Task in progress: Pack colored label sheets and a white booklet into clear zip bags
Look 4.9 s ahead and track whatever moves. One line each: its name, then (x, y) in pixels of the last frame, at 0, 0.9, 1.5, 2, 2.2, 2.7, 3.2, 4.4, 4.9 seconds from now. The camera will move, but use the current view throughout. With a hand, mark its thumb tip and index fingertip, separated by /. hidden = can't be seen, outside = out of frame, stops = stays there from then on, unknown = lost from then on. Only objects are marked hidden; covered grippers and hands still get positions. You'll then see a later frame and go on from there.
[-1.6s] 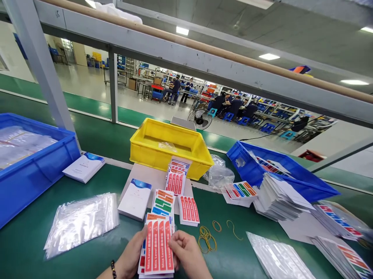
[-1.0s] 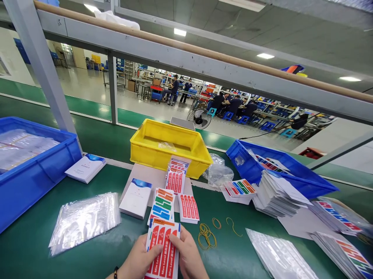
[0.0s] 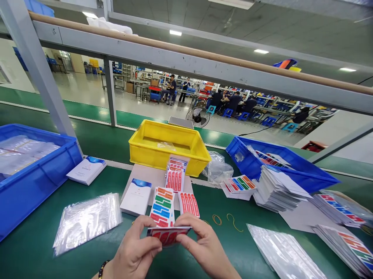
red label sheet: (168, 235) (168, 258) (169, 244) (178, 181) (178, 174) (173, 177) stops
clear zip bag: (168, 239) (167, 258) (168, 244) (178, 181) (178, 174) (173, 176) stops
clear zip bag: hidden hidden hidden hidden hidden (89, 218) (128, 239) (133, 233) (130, 251)
left hand: (154, 244)/(164, 249) (156, 250)/(159, 263) (155, 249)/(159, 242) (120, 225)/(122, 220) (112, 223)/(112, 220) (102, 218)/(99, 226) (127, 235)/(120, 252) (137, 229)/(133, 247) (124, 247)/(123, 259)
right hand: (177, 233)/(174, 229) (176, 249)/(172, 260) (179, 238)/(175, 248) (181, 176)/(181, 178) (181, 173)/(181, 172) (182, 177)/(186, 174) (140, 234)/(137, 224) (147, 241)/(140, 240) (141, 239)/(143, 244)

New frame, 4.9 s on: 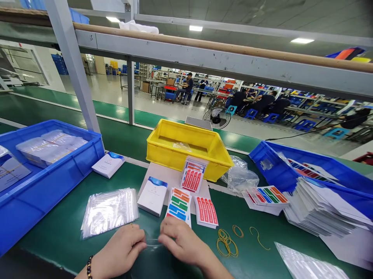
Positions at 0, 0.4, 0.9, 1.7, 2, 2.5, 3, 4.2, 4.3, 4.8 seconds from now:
clear zip bag: (152, 247) (204, 253) (204, 253) (204, 253) (204, 253) (204, 253) (204, 253) (204, 253) (204, 253) (194, 251)
white booklet with blue top: (153, 195) (152, 196) (147, 236) (165, 251) (196, 252) (189, 245) hidden hidden hidden hidden
multicolored label sheet: (178, 206) (178, 206) (178, 209) (188, 213) (177, 248) (174, 240) (174, 239) (172, 237) (172, 236) (175, 213)
red label sheet: (206, 211) (206, 211) (206, 211) (206, 211) (206, 211) (206, 210) (205, 209) (208, 211) (210, 211) (175, 237)
left hand: (143, 241)/(141, 253) (143, 223)/(146, 239) (148, 229)/(153, 231) (163, 235)/(173, 246) (176, 231)/(183, 242) (175, 225)/(178, 234) (174, 224)/(176, 232) (173, 222)/(174, 230) (173, 222)/(175, 230) (173, 227)/(178, 234)
right hand: (159, 237)/(161, 242) (154, 218)/(151, 217) (186, 200)/(187, 192) (200, 196)/(199, 203) (201, 215)/(198, 221) (212, 208)/(215, 215) (201, 203)/(211, 206) (215, 210)/(218, 210) (217, 208)/(218, 207) (183, 230)/(186, 215)

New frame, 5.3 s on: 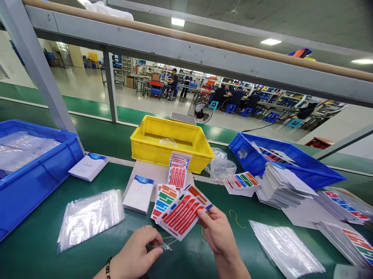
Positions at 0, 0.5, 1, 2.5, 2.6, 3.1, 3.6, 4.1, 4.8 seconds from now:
clear zip bag: (163, 246) (176, 241) (173, 248) (173, 234) (185, 208) (179, 174) (175, 176) stops
multicolored label sheet: (197, 195) (182, 203) hidden hidden hidden hidden hidden hidden hidden
red label sheet: (182, 214) (178, 224) (171, 252) (173, 234) (185, 208) (179, 175) (175, 177) stops
clear zip bag: hidden hidden hidden hidden hidden hidden (96, 215) (138, 239) (143, 229)
left hand: (163, 249)/(165, 250) (157, 240)/(166, 247) (157, 240)/(168, 245) (157, 240)/(161, 230) (147, 230)/(150, 213) (109, 212)/(105, 221) (106, 216)/(103, 227) (145, 226)/(139, 243) (148, 230)/(144, 247)
right hand: (194, 211)/(190, 203) (190, 215)/(184, 211) (179, 256)/(172, 249) (183, 230)/(177, 238) (190, 206)/(185, 208) (183, 170)/(182, 171) (184, 178)/(186, 173) (150, 231)/(141, 222) (153, 229)/(152, 243)

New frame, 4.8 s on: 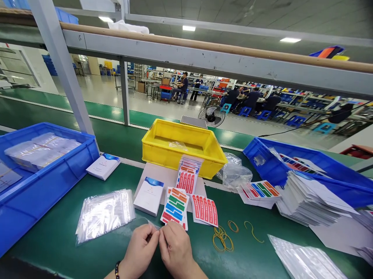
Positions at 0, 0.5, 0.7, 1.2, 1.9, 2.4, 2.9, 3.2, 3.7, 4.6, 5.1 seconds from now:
clear zip bag: (154, 229) (158, 228) (157, 224) (152, 250) (199, 257) (199, 257) (199, 257) (199, 257) (199, 257) (199, 257) (188, 255)
white booklet with blue top: (149, 195) (149, 195) (149, 195) (149, 195) (148, 194) (142, 230) (158, 245) (155, 252) hidden hidden hidden
multicolored label sheet: (175, 207) (175, 207) (175, 207) (175, 207) (175, 207) (175, 207) (182, 200) (174, 243) (173, 241) (176, 215) (197, 205)
red label sheet: (205, 210) (205, 210) (205, 210) (205, 210) (205, 210) (205, 210) (205, 210) (205, 210) (205, 208) (175, 239) (200, 211)
left hand: (159, 230)/(155, 247) (161, 233)/(151, 246) (157, 225)/(151, 241) (141, 243)/(140, 255) (137, 214)/(146, 232) (140, 220)/(146, 224) (156, 243)/(163, 245) (167, 224)/(176, 236) (172, 227)/(173, 232) (175, 237)/(179, 239) (176, 255)/(180, 263)
right hand: (164, 231)/(163, 244) (169, 223)/(165, 227) (165, 236)/(159, 228) (161, 249)/(165, 258) (147, 215)/(148, 202) (160, 224)/(159, 218) (195, 191)/(192, 196) (184, 215)/(184, 221) (213, 206)/(216, 213) (184, 230)/(188, 231) (215, 210)/(208, 201)

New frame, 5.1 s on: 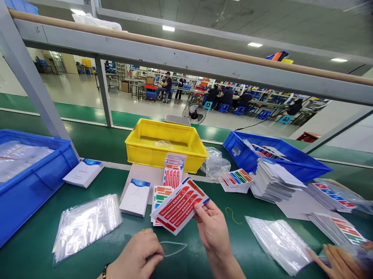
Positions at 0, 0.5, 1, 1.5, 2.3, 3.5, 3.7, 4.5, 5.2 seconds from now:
clear zip bag: (171, 251) (167, 238) (163, 242) (163, 246) (170, 244) (172, 174) stops
red label sheet: (180, 207) (166, 226) (163, 245) (163, 246) (170, 244) (172, 175) stops
clear zip bag: hidden hidden hidden hidden hidden (90, 217) (98, 223) (133, 236) (136, 238)
left hand: (161, 253)/(166, 261) (155, 242)/(164, 246) (153, 242)/(161, 248) (152, 242)/(156, 253) (151, 243)/(156, 246) (97, 220)/(96, 228) (107, 220)/(103, 232) (146, 231)/(140, 248) (141, 226)/(138, 241)
right hand: (195, 203)/(190, 195) (179, 220)/(174, 210) (171, 253)/(166, 251) (175, 243)/(172, 250) (172, 246)/(168, 251) (177, 179)/(183, 174) (175, 186)/(174, 187) (146, 239)/(143, 244) (153, 236)/(147, 238)

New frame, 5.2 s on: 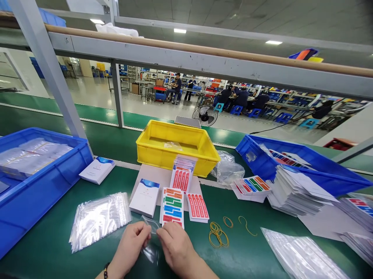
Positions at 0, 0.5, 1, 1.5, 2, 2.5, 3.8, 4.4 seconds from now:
clear zip bag: (151, 236) (144, 242) (195, 255) stops
white booklet with blue top: (145, 196) (145, 196) (144, 208) (143, 246) (150, 254) (187, 250) hidden hidden
multicolored label sheet: (173, 207) (173, 207) (173, 207) (173, 208) (171, 229) (169, 247) (164, 241) (173, 222)
red label sheet: (198, 206) (198, 206) (198, 206) (198, 206) (198, 206) (197, 205) (188, 219) (173, 244)
left hand: (151, 226)/(147, 240) (138, 241)/(136, 250) (130, 218)/(142, 237) (145, 234)/(150, 237) (152, 225)/(164, 236) (171, 231)/(175, 236) (163, 220)/(171, 229) (174, 245)/(177, 251)
right hand: (162, 237)/(156, 239) (151, 236)/(154, 236) (146, 228)/(145, 229) (180, 197)/(179, 189) (181, 202)/(181, 209) (196, 201)/(200, 199) (194, 211)/(197, 222) (183, 231)/(180, 225)

